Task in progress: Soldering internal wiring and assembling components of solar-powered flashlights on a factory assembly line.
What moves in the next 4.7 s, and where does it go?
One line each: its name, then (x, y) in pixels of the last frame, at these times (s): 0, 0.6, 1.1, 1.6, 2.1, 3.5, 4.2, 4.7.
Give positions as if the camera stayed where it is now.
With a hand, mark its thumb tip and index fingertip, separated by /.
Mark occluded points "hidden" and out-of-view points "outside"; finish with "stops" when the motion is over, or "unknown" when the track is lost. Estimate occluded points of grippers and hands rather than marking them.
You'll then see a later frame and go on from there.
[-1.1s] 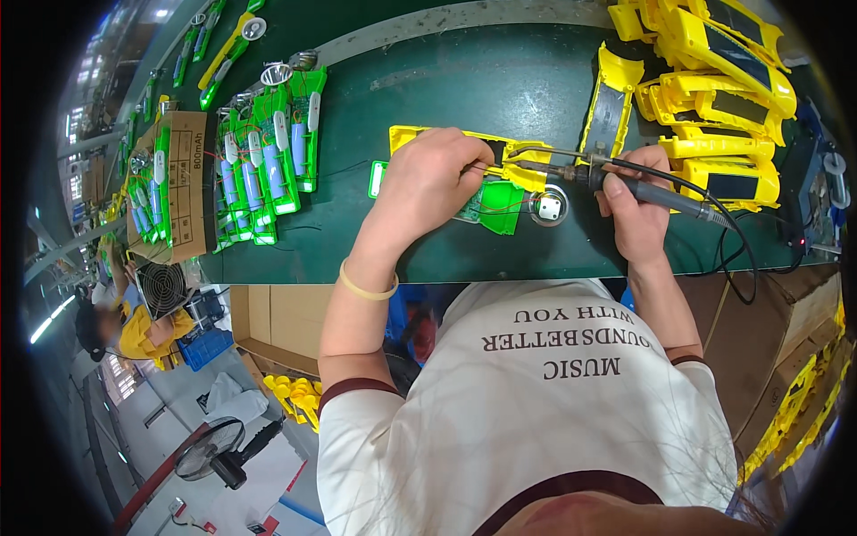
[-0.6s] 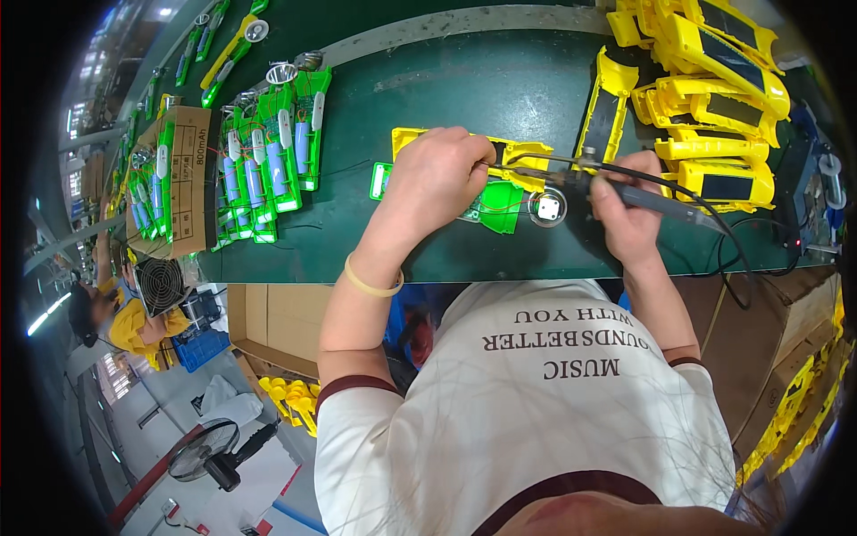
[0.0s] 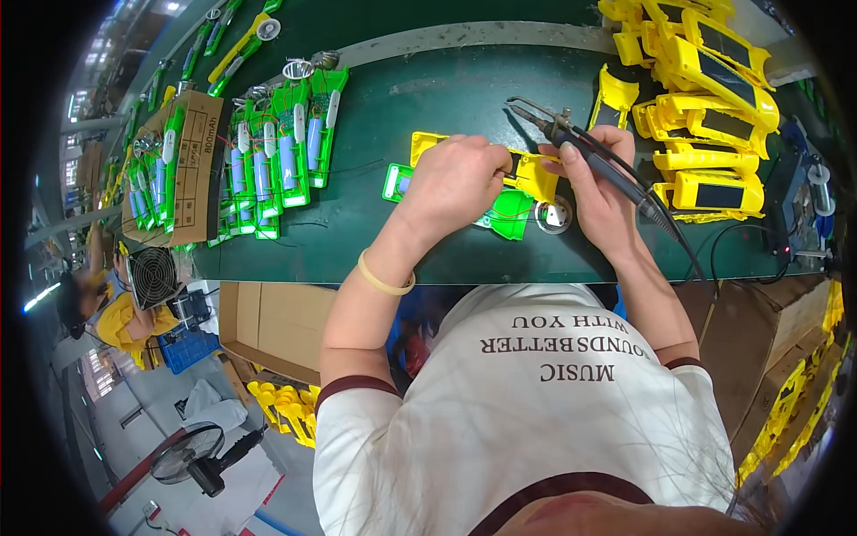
soldering iron with solder feeder: (587, 155) (599, 158) (551, 173) (565, 172) (642, 199) (653, 186) (632, 179) (637, 165)
yellow shell with solar panel: (501, 165) (491, 158) (470, 160) (476, 160) (500, 166) outside stops
yellow shell with solar panel: (611, 110) (611, 110) (611, 110) (611, 110) (611, 110) (593, 119) (458, 131) (458, 131)
green flashlight body with battery: hidden hidden hidden hidden hidden outside outside (408, 180)
left hand: (495, 174)/(498, 172) (439, 168)/(434, 154) (433, 163)/(431, 156) (432, 158)/(431, 159) (438, 161)/(436, 155) (554, 190)/(563, 158) outside (351, 178)/(398, 146)
right hand: (563, 153)/(581, 142) (581, 154)/(600, 145) (520, 175)/(543, 165) (552, 172)/(570, 160) (629, 208)/(651, 191) (654, 226)/(665, 192) (635, 208)/(640, 176) (645, 184)/(643, 164)

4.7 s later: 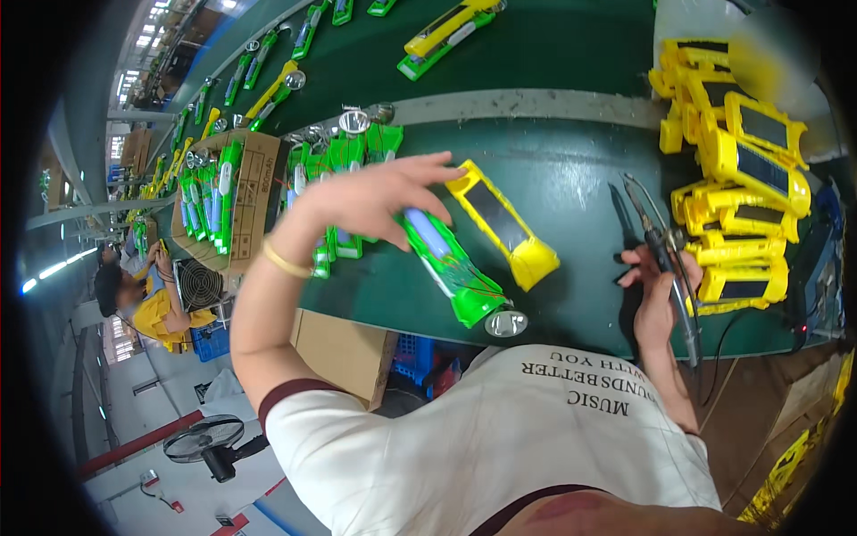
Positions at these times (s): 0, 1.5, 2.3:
soldering iron with solder feeder: (666, 255) (634, 318) (645, 322)
green flashlight body with battery: (453, 268) (546, 265) (545, 266)
left hand: (401, 243)/(446, 219) (532, 272)/(539, 265) (528, 263)/(525, 251)
right hand: (668, 276)/(672, 252) (618, 316)/(640, 306) (637, 325)/(652, 308)

